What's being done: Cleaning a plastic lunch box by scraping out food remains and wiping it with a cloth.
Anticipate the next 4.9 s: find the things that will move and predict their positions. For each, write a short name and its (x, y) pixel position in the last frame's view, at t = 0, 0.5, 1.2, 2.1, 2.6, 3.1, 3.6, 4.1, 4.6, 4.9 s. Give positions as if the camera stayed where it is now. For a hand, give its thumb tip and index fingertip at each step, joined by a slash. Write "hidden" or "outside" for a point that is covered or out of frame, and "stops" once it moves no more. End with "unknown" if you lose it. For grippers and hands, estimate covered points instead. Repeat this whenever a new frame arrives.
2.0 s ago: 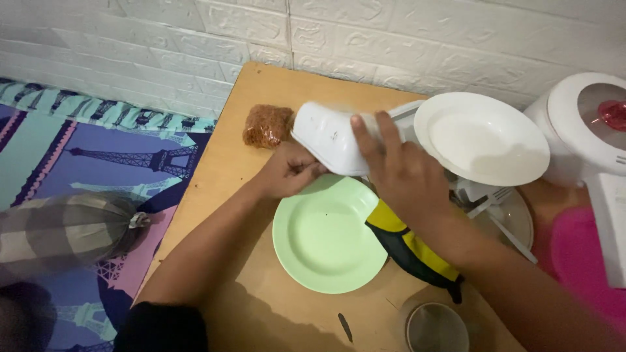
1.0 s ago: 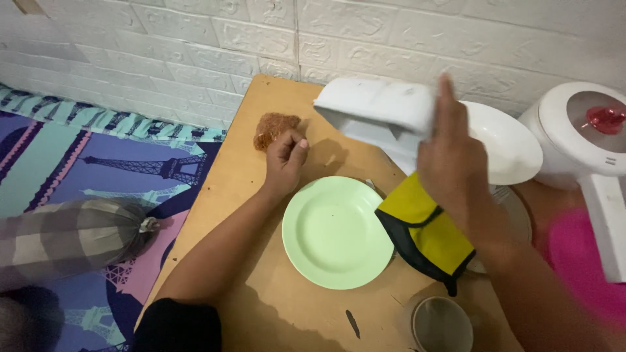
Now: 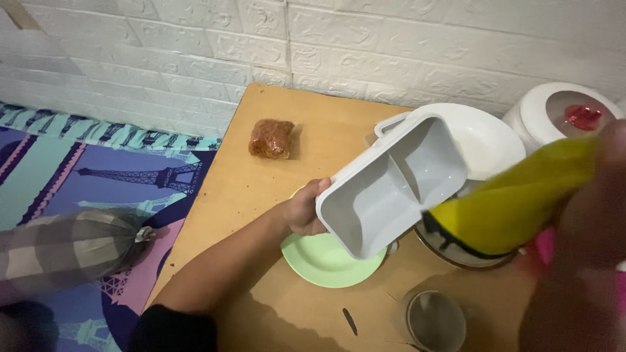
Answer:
white two-compartment plastic lunch box: (391, 184) (384, 184) (391, 195) (379, 228) (369, 227) (365, 236) (368, 233) (366, 241) (363, 244) (352, 228)
yellow and black cloth: (514, 200) (420, 172) (446, 181) (431, 198) (418, 204) (410, 218) (488, 211) (398, 200) (396, 209) (396, 211)
left hand: (322, 180)/(364, 189) (326, 192)/(364, 195) (337, 206)/(364, 198) (359, 218)/(379, 156) (338, 211)/(372, 161) (341, 220)/(377, 171) (331, 219)/(369, 172) (342, 225)/(379, 170) (342, 225)/(383, 185) (331, 215)/(368, 166)
right hand: (500, 163)/(525, 135) (418, 201)/(427, 168) (407, 209)/(432, 162) (409, 223)/(406, 191) (396, 247)/(396, 209) (396, 258)/(387, 204) (434, 217)/(434, 197) (400, 233)/(387, 193) (394, 248)/(389, 208) (398, 253)/(388, 216)

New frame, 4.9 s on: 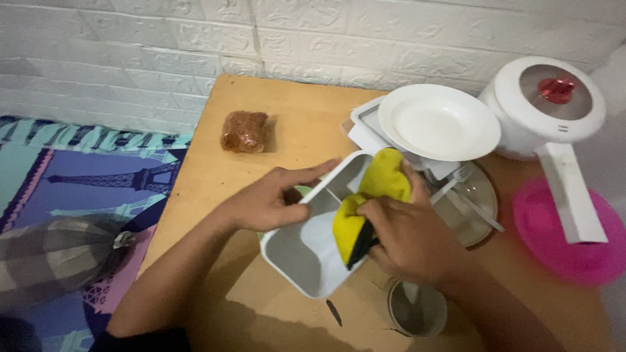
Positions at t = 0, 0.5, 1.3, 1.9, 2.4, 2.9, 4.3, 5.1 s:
white two-compartment plastic lunch box: (326, 225) (344, 195) (355, 165) (356, 161) (359, 167) (353, 160) (348, 163) (343, 163)
yellow and black cloth: (370, 202) (482, 173) (356, 213) (358, 214) (349, 222) (378, 222) (370, 195) (448, 171)
left hand: (303, 213)/(338, 159) (307, 193)/(330, 138) (324, 185)/(313, 127) (323, 183)/(306, 124) (330, 199)/(313, 144) (317, 182)/(309, 132) (317, 181)/(296, 127) (310, 172)/(292, 124)
right hand: (374, 245)/(362, 209) (363, 254)/(343, 218) (347, 262)/(339, 210) (343, 275)/(332, 219) (334, 285)/(322, 217) (386, 268)/(373, 240) (360, 238)/(349, 186) (435, 181)/(447, 155)

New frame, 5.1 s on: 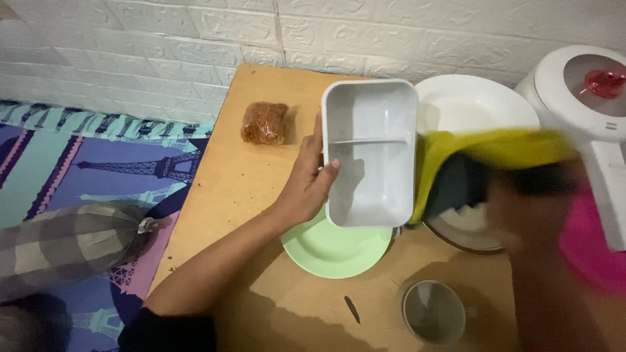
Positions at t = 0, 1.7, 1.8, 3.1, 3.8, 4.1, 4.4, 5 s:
white two-compartment plastic lunch box: (370, 154) (388, 181) (391, 183) (356, 221) (349, 213) (351, 213) (359, 210) (349, 208)
yellow and black cloth: (484, 166) hidden (562, 147) (395, 187) (398, 195) (412, 222) (544, 208) (387, 176)
left hand: (334, 162)/(317, 111) (352, 180)/(357, 122) (354, 181)/(358, 125) (337, 195)/(366, 148) (334, 195)/(368, 143) (323, 191)/(364, 149) (325, 191)/(362, 150) (333, 185)/(363, 140)

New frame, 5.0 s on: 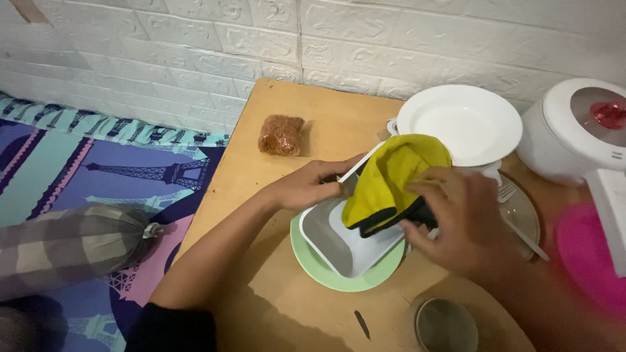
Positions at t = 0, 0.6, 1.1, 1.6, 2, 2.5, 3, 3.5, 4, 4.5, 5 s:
white two-compartment plastic lunch box: (357, 215) (354, 209) (361, 214) (363, 222) (357, 225) (352, 215) (365, 227) (362, 242) (357, 222) (356, 216) (347, 241)
yellow and black cloth: (394, 186) (405, 194) (409, 185) (407, 183) (405, 199) (397, 190) (512, 173) (398, 192) (401, 186) (409, 188) (396, 207)
left hand: (342, 193)/(372, 152) (342, 201)/(369, 154) (341, 194)/(376, 145) (339, 207)/(379, 148) (334, 213)/(382, 162) (324, 200)/(369, 147) (325, 204)/(369, 153) (333, 212)/(379, 160) (337, 205)/(378, 152) (329, 201)/(369, 149) (329, 212)/(377, 169)
right hand: (405, 227)/(415, 176) (372, 243)/(387, 211) (368, 238)/(386, 197) (360, 235)/(382, 182) (386, 250)/(398, 225) (384, 224)/(390, 213) (410, 231)/(411, 215) (386, 266)/(402, 204) (374, 244)/(383, 216) (379, 246)/(399, 207) (374, 264)/(390, 226)

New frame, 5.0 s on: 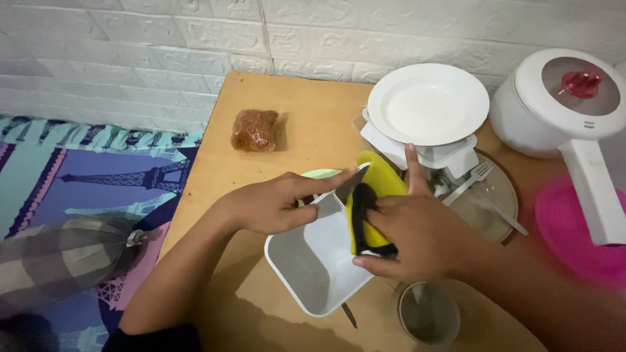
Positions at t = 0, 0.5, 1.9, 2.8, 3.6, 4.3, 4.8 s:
white two-compartment plastic lunch box: (328, 242) (327, 248) (323, 226) (314, 224) (325, 234) (325, 235) (316, 243)
yellow and black cloth: (377, 203) (377, 206) (356, 185) (370, 185) (370, 190) (368, 198) (375, 206)
left hand: (308, 214)/(354, 166) (308, 218)/(360, 171) (311, 198)/(323, 187) (299, 197)/(326, 185) (308, 202)/(335, 186) (307, 204)/(330, 198) (303, 209)/(336, 199)
right hand: (356, 264)/(373, 222) (359, 273)/(370, 210) (347, 250)/(344, 188) (359, 262)/(372, 218) (348, 271)/(357, 193) (364, 277)/(356, 195) (380, 315)/(380, 239)

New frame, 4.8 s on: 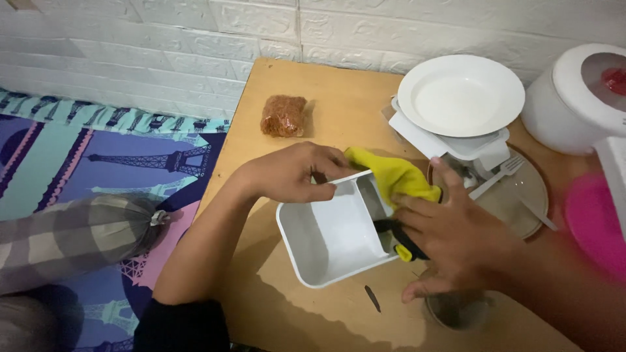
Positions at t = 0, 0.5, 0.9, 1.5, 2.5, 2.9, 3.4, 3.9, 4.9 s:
white two-compartment plastic lunch box: (340, 228) (331, 220) (333, 219) (357, 191) (359, 195) (351, 213) (357, 182) (365, 173) (387, 166)
yellow and black cloth: (399, 194) (393, 192) (401, 191) (416, 153) (452, 161) (383, 200) (400, 169) (485, 104) (405, 161)
left hand: (328, 193)/(361, 184) (321, 185)/(349, 170) (326, 187)/(361, 170) (343, 180)/(372, 127) (331, 171)/(365, 140) (332, 187)/(372, 152) (335, 170)/(364, 120) (329, 165)/(348, 120) (355, 170)/(369, 111)
right hand: (403, 301)/(402, 228) (400, 249)/(401, 227) (401, 262)/(385, 231) (405, 227)/(412, 199) (438, 193)/(424, 136) (381, 256)/(373, 167) (386, 208)/(405, 199) (442, 142)/(447, 112) (388, 172)/(385, 156)

